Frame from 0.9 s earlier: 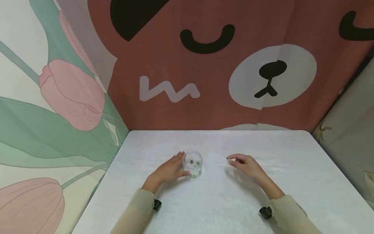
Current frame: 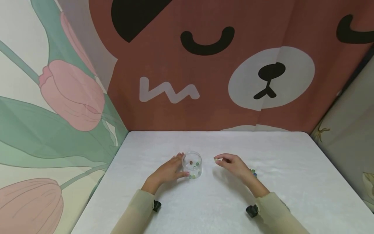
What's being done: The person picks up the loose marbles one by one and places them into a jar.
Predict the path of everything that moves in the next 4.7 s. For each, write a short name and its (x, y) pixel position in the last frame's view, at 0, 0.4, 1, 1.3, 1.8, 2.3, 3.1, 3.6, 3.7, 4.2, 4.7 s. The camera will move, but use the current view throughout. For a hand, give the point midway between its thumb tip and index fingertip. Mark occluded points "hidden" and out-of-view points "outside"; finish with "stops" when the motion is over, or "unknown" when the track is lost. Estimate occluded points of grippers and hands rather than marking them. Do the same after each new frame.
light green glass marble: (215, 160) (211, 159) (204, 158) (201, 157) (196, 158) (195, 159) (194, 161) stops
right hand: (217, 161) (212, 160) (205, 159) (202, 158) (197, 159) (195, 159) (197, 157) (208, 159) (210, 159) (221, 161) (234, 167)

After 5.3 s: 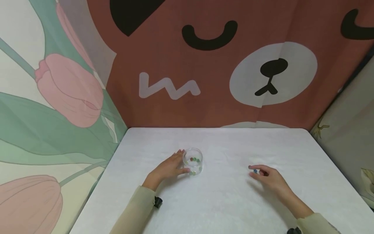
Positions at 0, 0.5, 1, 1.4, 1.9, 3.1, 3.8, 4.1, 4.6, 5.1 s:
dark blue glass marble: (256, 178) (256, 178) (256, 178) (256, 178) (257, 178) (246, 172) (231, 164) (225, 162) (214, 157) (204, 155)
right hand: (251, 171) (255, 177) (256, 179) (258, 179) (258, 180) (246, 172) (233, 164) (226, 162) (215, 158) (205, 156)

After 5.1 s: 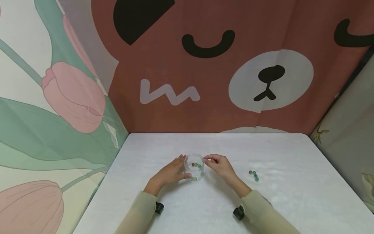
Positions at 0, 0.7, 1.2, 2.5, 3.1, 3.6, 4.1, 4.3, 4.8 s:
dark blue glass marble: (204, 160) (197, 160) (195, 167) stops
right hand: (205, 161) (199, 161) (197, 157) (215, 162) (233, 165) (247, 169) (254, 174) (257, 174) (259, 173)

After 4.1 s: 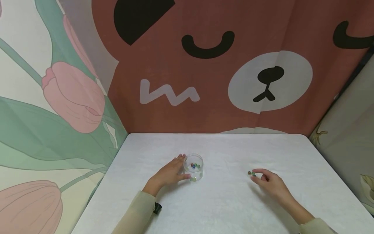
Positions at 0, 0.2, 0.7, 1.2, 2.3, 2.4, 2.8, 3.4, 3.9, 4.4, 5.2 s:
amber-green glass marble: (250, 173) (250, 173) (250, 173) (250, 173) (249, 172) (249, 172) (249, 172) (243, 167) (236, 163) (220, 161) (205, 159)
right hand: (253, 174) (256, 175) (258, 173) (254, 172) (249, 173) (249, 173) (250, 173) (245, 168) (236, 165) (221, 162) (206, 160)

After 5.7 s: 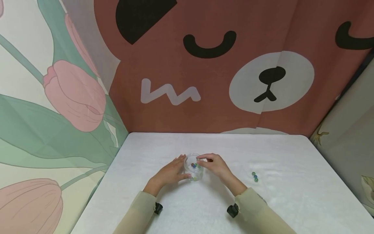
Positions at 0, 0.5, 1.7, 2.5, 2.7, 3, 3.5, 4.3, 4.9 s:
right hand: (199, 160) (195, 161) (198, 160) (211, 164) (214, 165) (221, 166) (232, 168) (247, 171) (253, 173)

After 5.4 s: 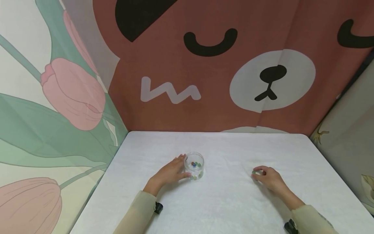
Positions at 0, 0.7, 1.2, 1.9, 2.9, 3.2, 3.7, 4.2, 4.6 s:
green glass marble: (254, 172) (253, 172) (252, 170) (247, 165) (229, 163) (225, 162) (217, 159) (208, 158) (204, 159)
right hand: (255, 173) (254, 173) (253, 170) (247, 164) (231, 162) (226, 161) (218, 160) (209, 160) (204, 159)

